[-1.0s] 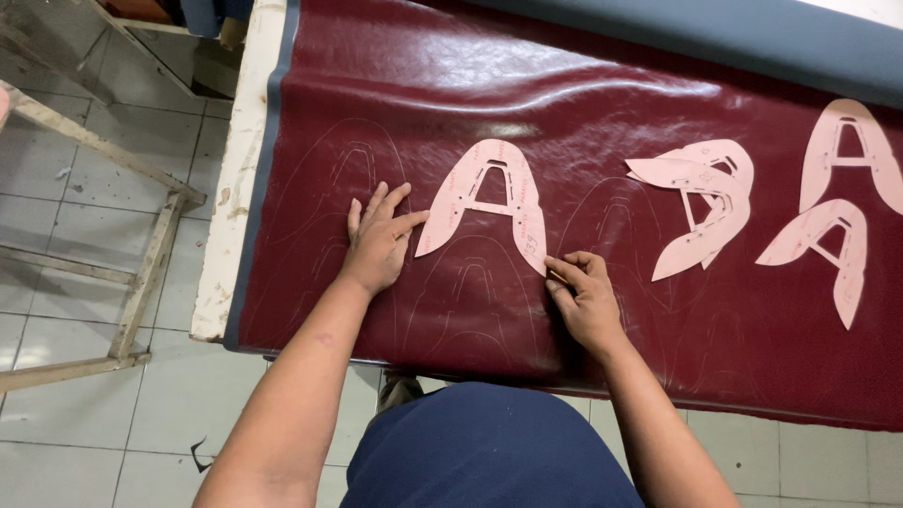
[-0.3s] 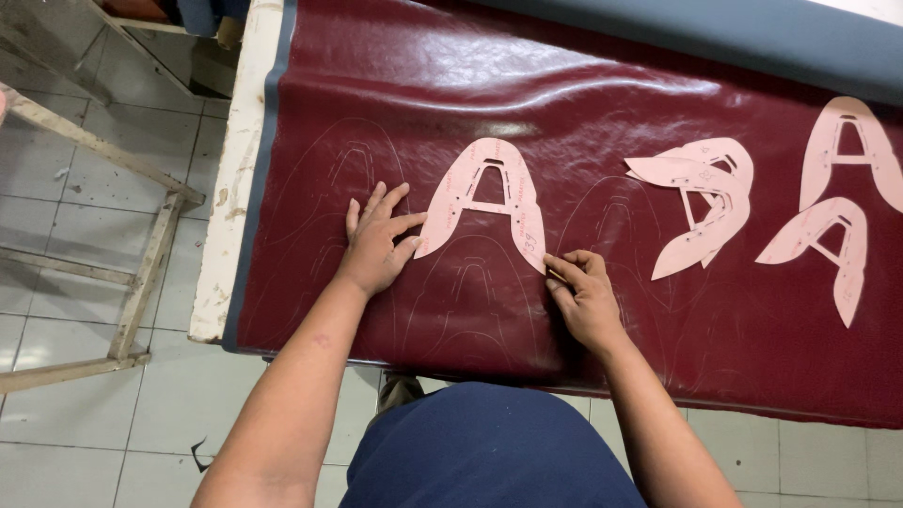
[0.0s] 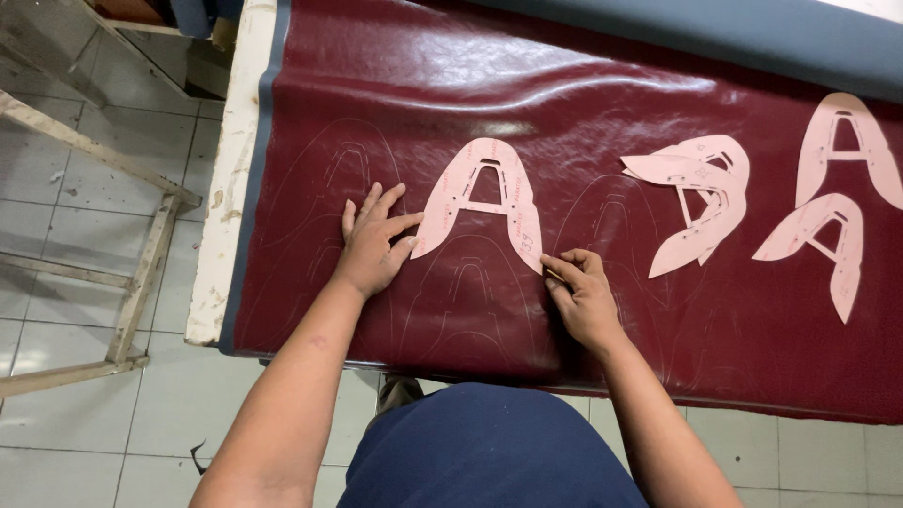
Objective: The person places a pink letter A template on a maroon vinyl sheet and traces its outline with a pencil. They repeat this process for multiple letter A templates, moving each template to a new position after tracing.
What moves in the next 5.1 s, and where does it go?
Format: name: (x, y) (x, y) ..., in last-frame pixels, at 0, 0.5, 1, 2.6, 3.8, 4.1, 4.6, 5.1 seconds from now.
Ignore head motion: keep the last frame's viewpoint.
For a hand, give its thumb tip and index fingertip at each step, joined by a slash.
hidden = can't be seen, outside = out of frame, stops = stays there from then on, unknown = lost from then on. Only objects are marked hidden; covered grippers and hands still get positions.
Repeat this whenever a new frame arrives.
left hand: (419, 239)/(427, 218) (418, 239)/(426, 218) (418, 238)/(427, 217) (404, 227)/(424, 212) (420, 242)/(424, 222) stops
right hand: (550, 282)/(545, 258) (554, 282)/(550, 256) (550, 285)/(546, 259) (596, 419)/(584, 393) (540, 283)/(543, 252) stops

